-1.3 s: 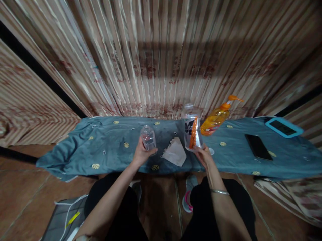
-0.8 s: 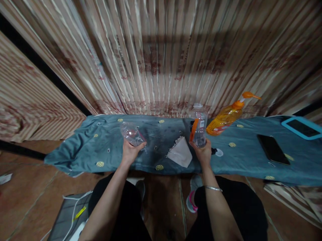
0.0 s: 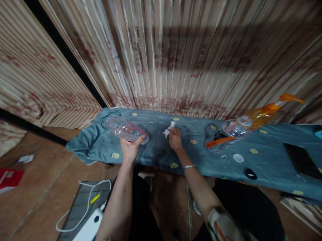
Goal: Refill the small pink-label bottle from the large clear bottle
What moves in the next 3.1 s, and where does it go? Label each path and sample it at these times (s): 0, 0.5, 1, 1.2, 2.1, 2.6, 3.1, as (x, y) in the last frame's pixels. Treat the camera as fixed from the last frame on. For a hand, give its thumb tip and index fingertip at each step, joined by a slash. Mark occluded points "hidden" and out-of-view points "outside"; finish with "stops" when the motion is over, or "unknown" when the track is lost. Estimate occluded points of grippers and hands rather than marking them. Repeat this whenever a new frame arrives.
small clear bottle with pink label: (126, 130) (126, 130) (118, 135) (117, 137) (120, 138) (117, 138) (143, 131)
white paper tissue: (170, 129) (166, 172) (174, 124) (150, 117) (173, 123) (144, 131) (183, 138)
left hand: (145, 134)/(129, 127) (145, 133)/(127, 125) (136, 134)/(119, 131) (135, 136)/(120, 133) (138, 137)/(126, 134) (136, 136)/(123, 133) (157, 137)/(145, 131)
right hand: (164, 135)/(166, 130) (170, 173)/(168, 169) (171, 121)/(173, 119) (146, 118)/(149, 114) (170, 117)/(172, 116) (132, 143)/(132, 138) (181, 133)/(181, 133)

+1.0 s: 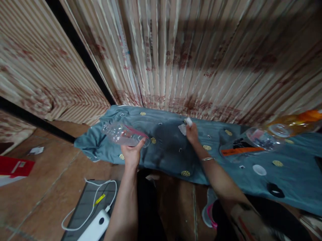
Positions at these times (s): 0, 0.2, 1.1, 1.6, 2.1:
small clear bottle with pink label: (127, 135) (126, 137) (129, 138) (126, 139) (153, 132)
white paper tissue: (185, 126) (159, 117) (184, 124) (153, 131) (197, 143)
left hand: (146, 135)/(128, 130) (145, 137)/(129, 133) (148, 138)/(135, 134) (147, 138)/(132, 133) (169, 140)/(155, 132)
right hand: (181, 122)/(183, 120) (155, 117)/(158, 114) (180, 118)/(182, 116) (139, 142)/(140, 138) (193, 136)/(193, 136)

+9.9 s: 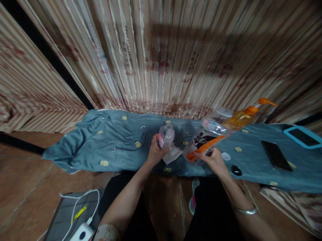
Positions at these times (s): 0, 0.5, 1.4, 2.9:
large clear bottle with orange-striped label: hidden (205, 138) (205, 135) (210, 132)

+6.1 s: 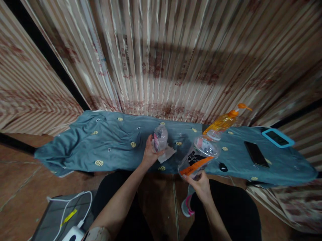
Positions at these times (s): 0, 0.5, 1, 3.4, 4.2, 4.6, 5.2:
small clear bottle with pink label: (160, 137) (160, 139) (160, 139) (169, 141) stops
large clear bottle with orange-striped label: (199, 157) (186, 168) (196, 160) hidden (219, 155) (220, 153) (221, 149)
left hand: (164, 150)/(153, 134) (200, 188)/(185, 154) (192, 171)/(176, 138) (167, 150)/(164, 135) stops
right hand: (185, 169)/(189, 169) (177, 198)/(184, 175) (206, 173)/(193, 171) unknown

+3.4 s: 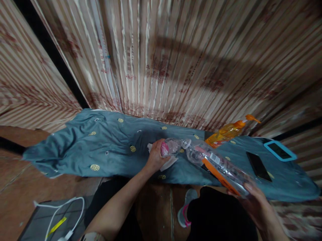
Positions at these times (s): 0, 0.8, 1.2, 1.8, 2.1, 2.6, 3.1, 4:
large clear bottle with orange-striped label: hidden (223, 167) (224, 165) (227, 161) stops

